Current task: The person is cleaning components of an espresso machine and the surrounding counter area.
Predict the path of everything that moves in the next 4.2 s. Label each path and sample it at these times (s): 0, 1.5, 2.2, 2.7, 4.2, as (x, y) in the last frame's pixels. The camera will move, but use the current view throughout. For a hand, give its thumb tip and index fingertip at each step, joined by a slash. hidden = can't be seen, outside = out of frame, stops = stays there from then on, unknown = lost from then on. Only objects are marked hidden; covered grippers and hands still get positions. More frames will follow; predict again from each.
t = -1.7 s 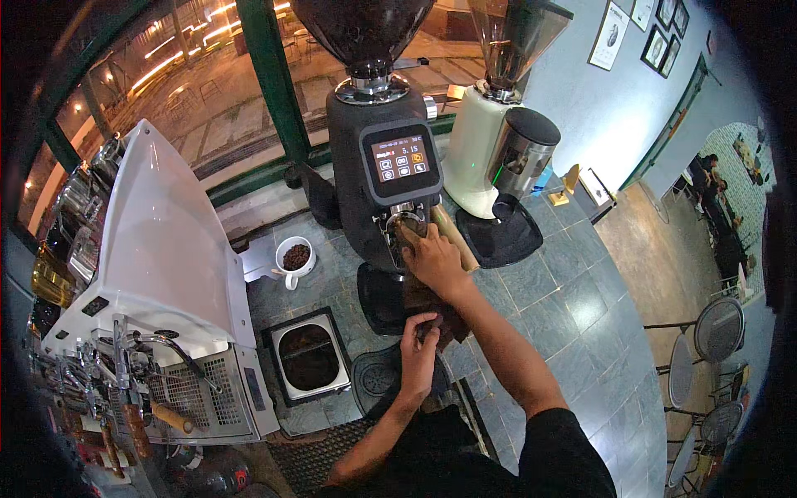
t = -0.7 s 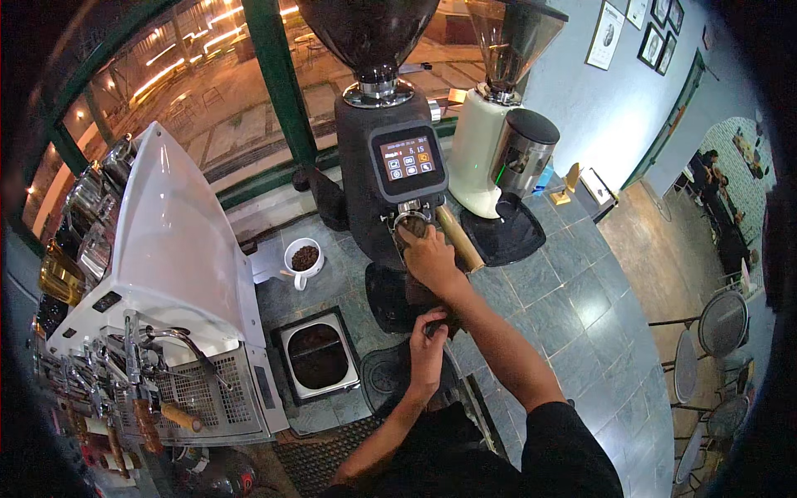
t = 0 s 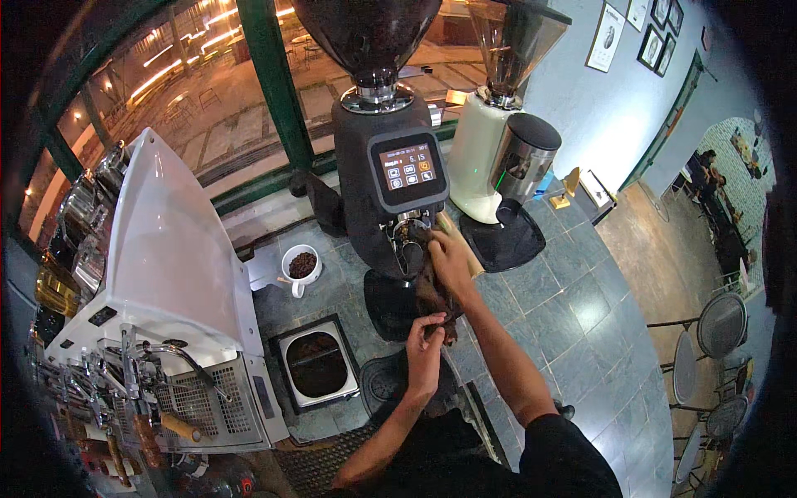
brown cleaning cloth: (432, 286) (422, 294) (387, 311) (390, 321) (418, 303)
left hand: (439, 330)/(440, 320) (410, 323)/(400, 309) (356, 306)/(350, 294) (371, 315)/(369, 305) (400, 263)/(399, 269)
right hand: (429, 245)/(425, 235) (419, 247)/(417, 256) (395, 261)/(390, 272) (400, 279)/(408, 273) (431, 292)/(444, 268)

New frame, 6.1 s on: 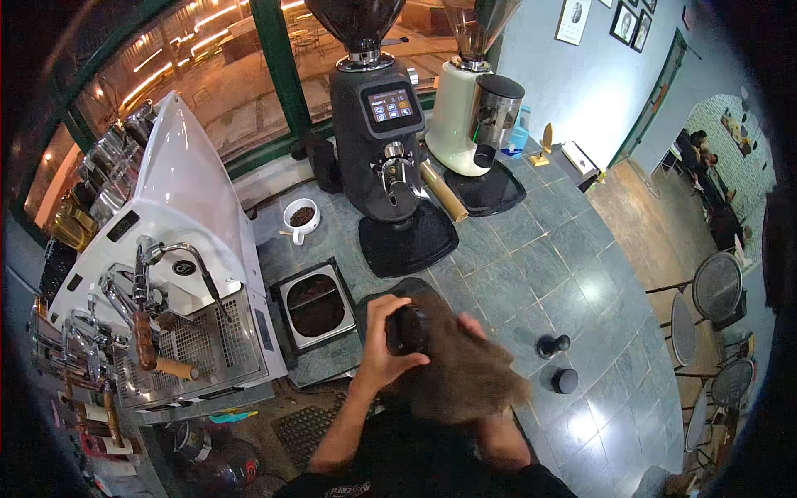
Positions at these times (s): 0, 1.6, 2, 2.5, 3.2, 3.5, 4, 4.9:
brown cleaning cloth: (458, 367) (451, 401) (442, 400) (441, 395) (431, 380) (450, 367) (429, 373) (400, 362)
black dosing ring: (408, 331) (416, 384) (413, 375) (403, 368) (396, 346) (401, 352) (375, 350) (387, 319)
left hand: (428, 360)/(399, 299) (432, 406)/(429, 353) (440, 400)/(421, 348) (433, 404)/(410, 340) (425, 391)/(398, 314) (425, 388)/(418, 324) (375, 368)/(392, 332) (376, 308)/(374, 320)
right hand: (484, 370)/(461, 354) (418, 399)/(427, 359) (417, 404)/(434, 361) (404, 403)/(417, 356) (426, 402)/(433, 357) (412, 369)/(418, 328) (382, 339)/(390, 305) (383, 355)/(393, 328)

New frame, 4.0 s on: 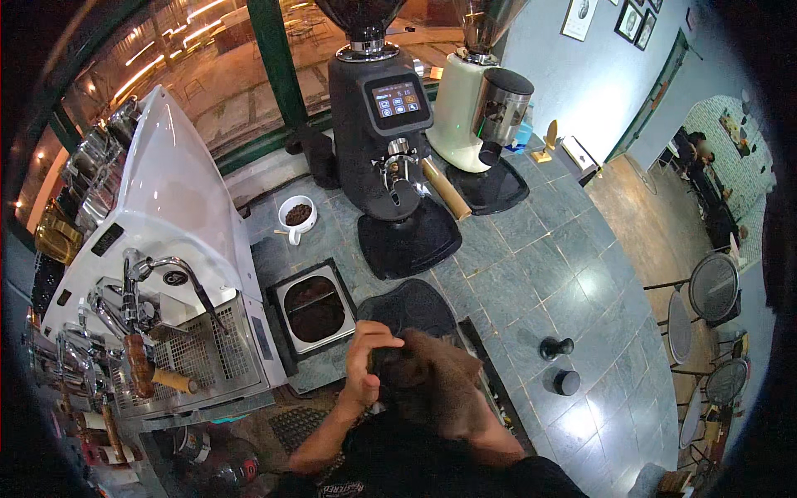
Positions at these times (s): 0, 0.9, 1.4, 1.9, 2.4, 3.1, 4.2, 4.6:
brown cleaning cloth: (438, 381) (411, 372) (415, 351) (450, 312) (429, 312) (456, 295) (486, 321) (477, 298)
black dosing ring: (392, 366) (399, 329) (414, 305) (421, 281) (417, 265) (400, 201) (398, 194) (398, 194)
left hand: (391, 382)/(405, 343) (386, 316)/(384, 328) (400, 296)/(405, 300) (431, 317)/(413, 263) (413, 279)/(400, 263) (402, 223)/(381, 198) (416, 332)/(413, 307) (386, 323)/(388, 318)
right hand: (392, 346)/(400, 311) (395, 365)/(404, 337) (407, 327)/(412, 311) (426, 299)/(432, 267) (421, 288)/(420, 281) (450, 259)/(453, 254) (465, 324)/(464, 309) (486, 301)/(489, 282)

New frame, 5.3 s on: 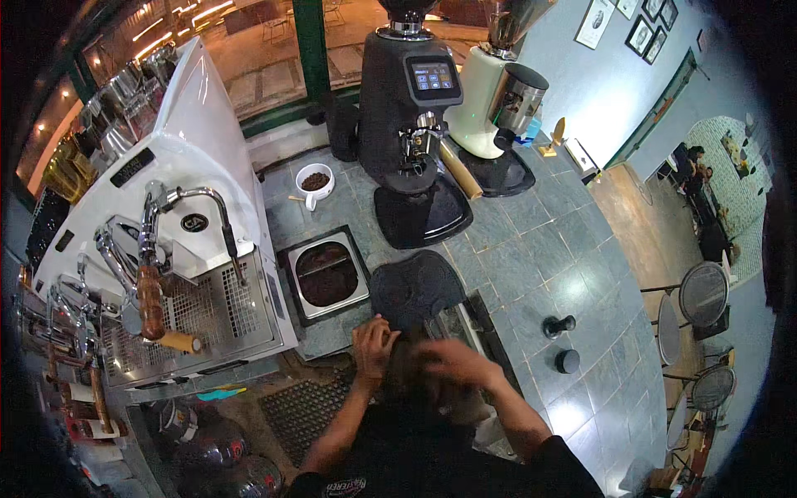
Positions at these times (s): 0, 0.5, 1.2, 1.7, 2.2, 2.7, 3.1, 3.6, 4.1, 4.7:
brown cleaning cloth: (430, 371) (421, 364) (606, 390) (587, 396) stops
round black coffee distributor: (567, 361) (567, 361) (567, 361) (564, 361) (493, 316) (402, 289) (395, 291) (407, 283) stops
black rubber tamping mat: (416, 290) (416, 290) (416, 290) (416, 290) (416, 290) (423, 289) (423, 289) (423, 290) (430, 287) (436, 281)
left hand: (398, 333)/(388, 327) (400, 336)/(386, 325) (533, 426)/(534, 424) (537, 356)/(533, 354) (467, 336)/(483, 320) (412, 331)/(394, 321) (415, 332)/(395, 322) (408, 339)/(397, 322) (412, 335)/(399, 320) (422, 298)/(417, 284)
right hand: (428, 355)/(416, 338) (438, 376)/(435, 358) (596, 398)/(614, 389) (548, 367)/(572, 350) (472, 326)/(496, 299) (399, 306)/(397, 274) (396, 309)/(394, 275) (435, 304)/(437, 276) unknown

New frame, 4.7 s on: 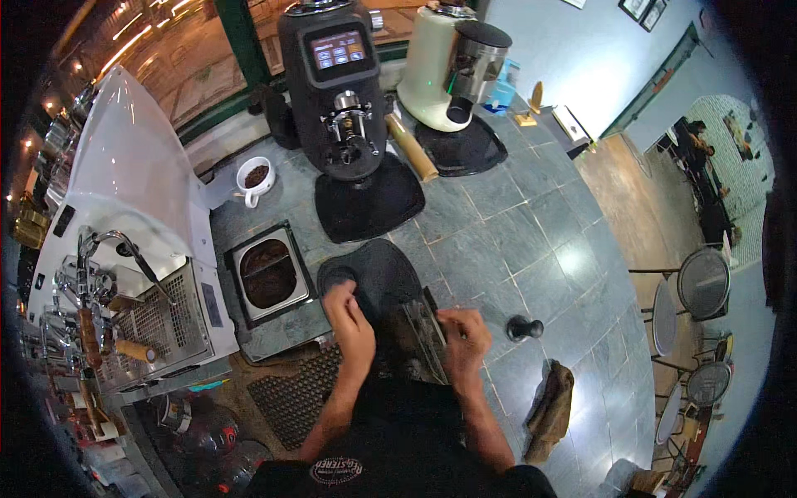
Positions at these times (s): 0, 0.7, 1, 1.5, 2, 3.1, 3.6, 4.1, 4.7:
black tamper: (524, 327) (524, 327) (524, 327) (524, 327) (524, 330) (423, 269) (387, 263) (385, 263) (382, 268)
left hand: (356, 300)/(348, 287) (358, 293)/(330, 269) (359, 297)/(331, 274) (359, 294)/(335, 273) (474, 322)/(483, 312) (391, 349)/(398, 337) (365, 318)/(336, 298) (364, 318)/(337, 298) (366, 323)/(357, 315)
right hand: (446, 321)/(443, 310) (418, 317)/(423, 292) (420, 317)/(423, 292) (434, 321)/(438, 301) (527, 331)/(542, 319) (428, 261)/(435, 254) (381, 265)/(389, 252) (381, 266)/(388, 254) (404, 308)/(406, 270)

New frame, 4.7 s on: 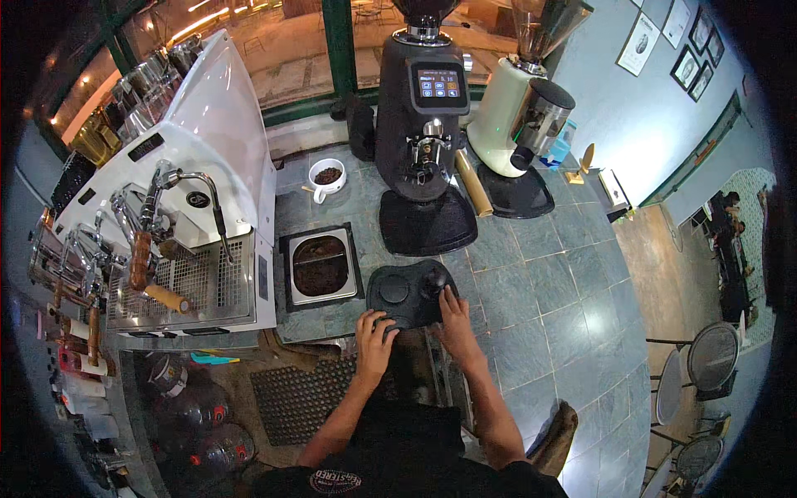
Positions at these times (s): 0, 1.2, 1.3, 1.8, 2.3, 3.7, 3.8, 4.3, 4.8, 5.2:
portafilter with light wooden handle: (154, 293) (144, 295) (149, 290) (161, 339) (288, 411) (300, 409) (302, 409) (298, 405) stops
long brown towel: (301, 351) (301, 351) (301, 351) (301, 351) (301, 351) (274, 348) (272, 352) (293, 334) (289, 335) (286, 339)
left hand: (399, 333)/(392, 323) (257, 411)/(253, 398) (252, 409)/(249, 399) (271, 382)/(275, 376) (308, 364)/(307, 351) (263, 378)/(258, 373) (248, 381)/(248, 378) (290, 348)/(286, 343) (289, 347)/(286, 342) (271, 351)/(274, 353)
right hand: (436, 326)/(446, 291) (176, 300)/(173, 277) (174, 293)/(175, 273) (188, 353)/(197, 334) (303, 428)/(300, 432) (306, 429)/(310, 428) (308, 429)/(312, 427) (303, 424)/(307, 424) stops

